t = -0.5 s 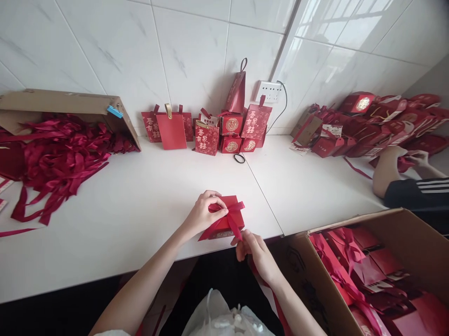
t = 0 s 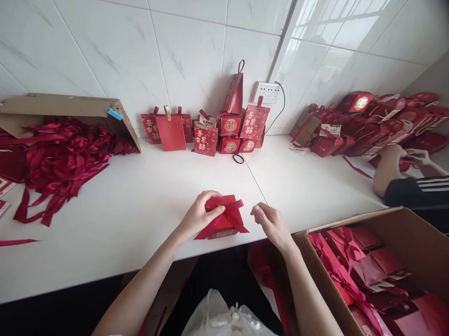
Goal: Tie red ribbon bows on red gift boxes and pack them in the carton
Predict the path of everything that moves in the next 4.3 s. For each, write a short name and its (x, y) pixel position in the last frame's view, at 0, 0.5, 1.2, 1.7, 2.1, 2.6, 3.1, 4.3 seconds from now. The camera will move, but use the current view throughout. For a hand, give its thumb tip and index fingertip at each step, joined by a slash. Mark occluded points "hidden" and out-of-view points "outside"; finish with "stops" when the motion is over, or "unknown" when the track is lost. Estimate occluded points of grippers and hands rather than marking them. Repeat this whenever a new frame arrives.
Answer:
red gift box with ribbon bow: (223, 216) (224, 216) (226, 216) (239, 207) (265, 209) (328, 232) (364, 255) (397, 277)
left hand: (222, 204)/(221, 199) (212, 203)/(205, 218) (210, 204)/(208, 214) (246, 230)/(250, 232) (260, 223)/(267, 225) (278, 218)/(276, 222) (331, 233)/(311, 194) (414, 314)/(430, 321)
right hand: (249, 207)/(250, 221) (240, 200)/(246, 215) (246, 214)/(243, 203) (240, 223)/(263, 193) (261, 227)/(293, 198) (351, 234)/(320, 224) (396, 266)/(354, 244) (368, 292)/(420, 284)

